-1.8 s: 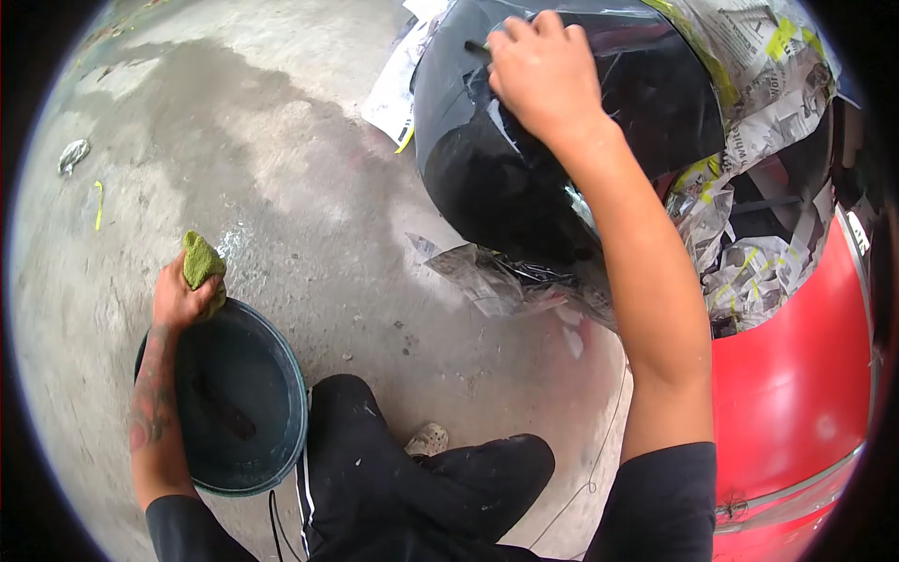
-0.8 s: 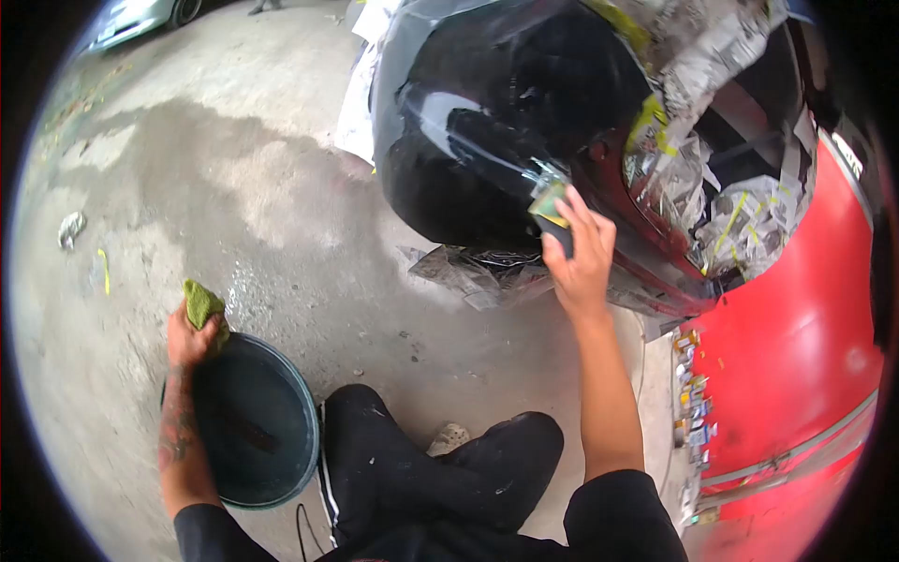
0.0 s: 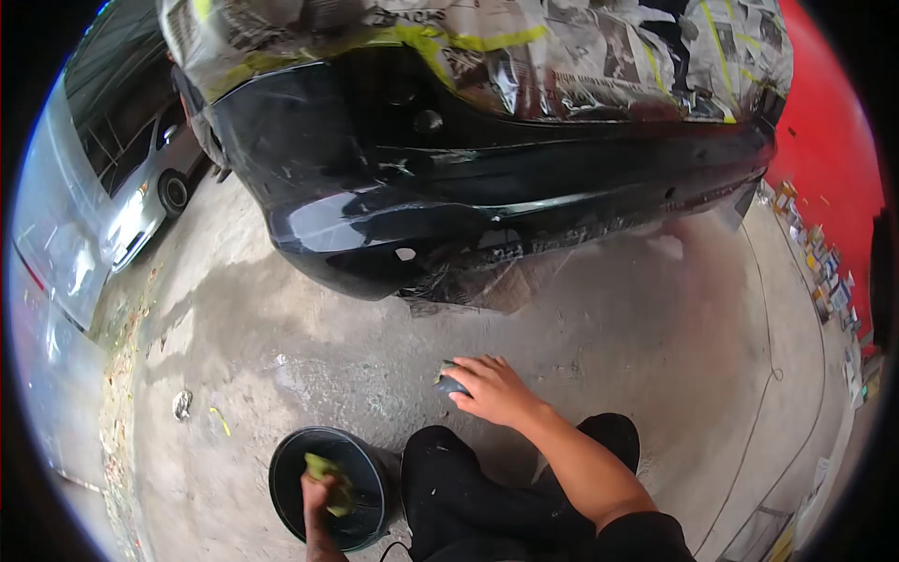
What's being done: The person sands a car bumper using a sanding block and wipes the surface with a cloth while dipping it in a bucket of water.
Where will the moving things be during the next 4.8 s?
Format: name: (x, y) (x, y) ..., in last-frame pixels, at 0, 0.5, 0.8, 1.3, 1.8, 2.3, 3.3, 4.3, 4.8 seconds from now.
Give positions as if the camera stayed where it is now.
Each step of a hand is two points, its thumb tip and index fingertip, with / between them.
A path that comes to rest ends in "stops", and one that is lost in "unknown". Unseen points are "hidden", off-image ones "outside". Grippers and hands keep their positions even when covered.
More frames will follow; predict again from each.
green cloth: (330, 482) (368, 494) (331, 454) (458, 385) (455, 389) (466, 367) (454, 280) (353, 215) (418, 169)
sanding block wrapped in dark sandpaper: (451, 381) (450, 382) (455, 370) (493, 345) (469, 342) (441, 335) (348, 496) (302, 424) (272, 238)
left hand: (333, 475)/(330, 467) (379, 496)/(381, 491) (333, 450)/(336, 444) (463, 360)/(462, 363) (466, 346)/(468, 356) (451, 326)/(444, 330) (363, 501)/(346, 491) (314, 429)/(297, 416) (281, 242)/(261, 228)
right hand: (454, 399)/(446, 372) (454, 397)/(451, 374) (451, 380)/(461, 364) (481, 348)/(500, 338) (482, 367)/(473, 321) (481, 341)/(485, 313) (448, 292)/(476, 203) (382, 243)/(330, 214) (419, 199)/(407, 151)

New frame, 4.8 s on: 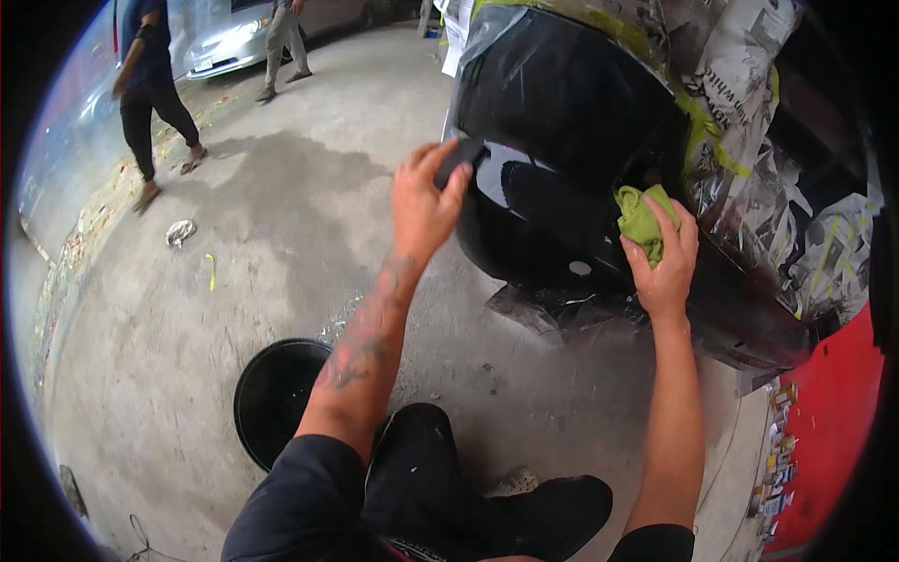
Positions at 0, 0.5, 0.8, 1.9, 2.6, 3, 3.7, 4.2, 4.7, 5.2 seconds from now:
sanding block wrapped in dark sandpaper: (459, 160) (446, 163) (439, 145) (460, 130) (483, 100) (501, 70) (525, 33) (656, 115) (629, 132) (607, 90)
left hand: (467, 171)/(453, 142) (451, 173)/(438, 155) (451, 158)/(440, 142) (472, 139)/(453, 114) (492, 115)/(474, 83) (511, 88)/(495, 51) (542, 50)/(515, 16) (645, 135)/(650, 95) (620, 159)/(644, 125) (596, 126)/(617, 89)

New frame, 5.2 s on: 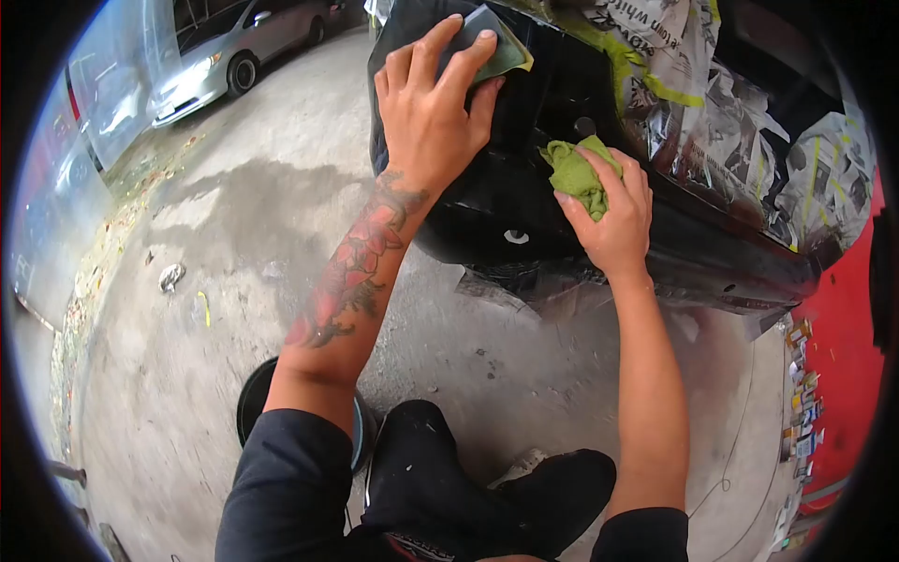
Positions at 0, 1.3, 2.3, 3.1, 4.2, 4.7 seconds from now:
green cloth: (579, 173) (476, 156) (404, 173) (528, 185) (554, 163) (553, 164)
sanding block wrapped in dark sandpaper: (486, 48) (452, 203) (374, 182) (459, 229) (423, 236) (474, 243)
left hand: (488, 87)/(492, 43) (462, 231)/(432, 201) (383, 185)/(365, 171) (477, 231)/(437, 225) (451, 244)/(412, 245) (503, 263)/(471, 254)
right hand: (562, 196)/(580, 151) (495, 177)/(447, 156) (425, 194)/(387, 170) (539, 207)/(523, 187) (556, 189)/(552, 144) (554, 191)/(554, 140)

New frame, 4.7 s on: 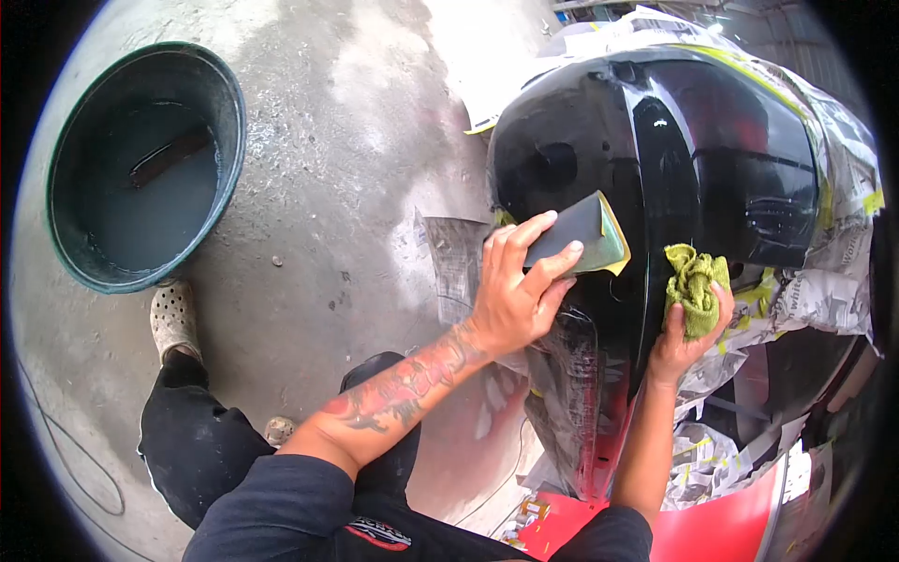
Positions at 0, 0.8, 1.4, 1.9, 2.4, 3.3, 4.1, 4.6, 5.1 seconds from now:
sanding block wrapped in dark sandpaper: (579, 239) (536, 162) (512, 112) (551, 81) (571, 73) (609, 63) (653, 217) (656, 196) (645, 247)
left hand: (562, 280)/(574, 246) (535, 201)/(518, 158) (506, 135)/(493, 110) (545, 108)/(535, 88) (563, 101)/(553, 82) (596, 94)/(597, 63) (613, 254)/(646, 222) (624, 237)/(655, 201) (608, 285)/(642, 257)
right hand: (674, 300)/(713, 279) (669, 307)/(712, 284) (670, 309)/(713, 287) (667, 306)/(712, 288) (666, 306)/(713, 285) (667, 303)/(713, 282) (662, 302)/(709, 281) (696, 308)/(717, 281) (710, 311)/(717, 280)

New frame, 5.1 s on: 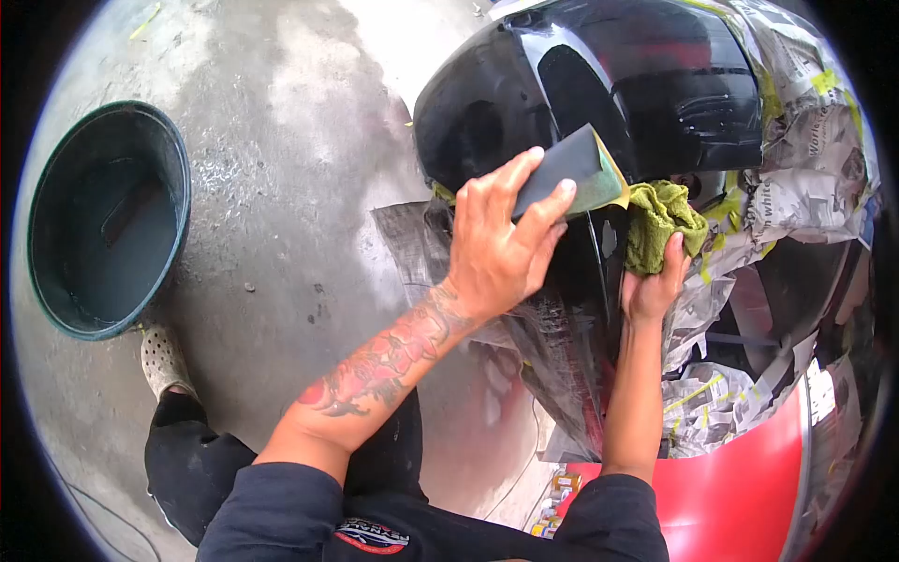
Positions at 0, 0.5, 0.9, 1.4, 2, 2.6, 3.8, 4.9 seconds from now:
sanding block wrapped in dark sandpaper: (573, 177) (568, 225) (530, 188) (467, 128) (424, 88) (448, 105) (443, 104) (430, 180)
left hand: (547, 227)/(568, 186) (556, 271)/(559, 232) (530, 238)/(522, 196) (477, 173)/(450, 136) (433, 112)/(413, 94) (452, 135)/(431, 106) (455, 123)/(436, 80) (432, 208)/(438, 172)
right hand: (673, 233)/(675, 202) (677, 234)/(677, 200) (677, 237)/(678, 202) (625, 235)/(667, 203) (627, 238)/(669, 208) (632, 244)/(675, 215) (626, 233)/(665, 202) (629, 235)/(667, 201)

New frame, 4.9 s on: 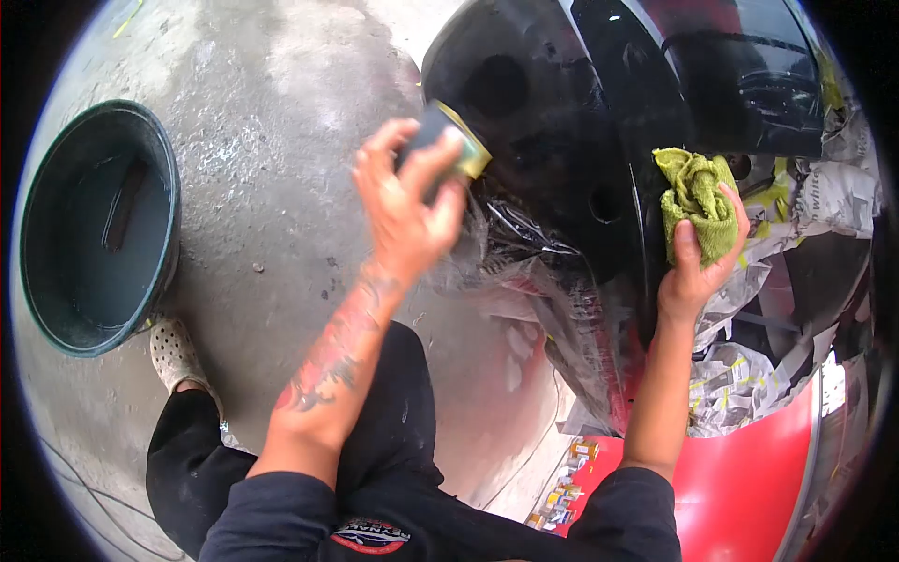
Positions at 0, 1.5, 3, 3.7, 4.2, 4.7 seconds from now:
sanding block wrapped in dark sandpaper: (444, 148) (521, 167) (551, 91) (600, 147) (529, 16) outside
left hand: (447, 180)/(452, 138) (520, 207)/(546, 157) (549, 130)/(568, 74) (578, 188)/(622, 133) (537, 52)/outside outside

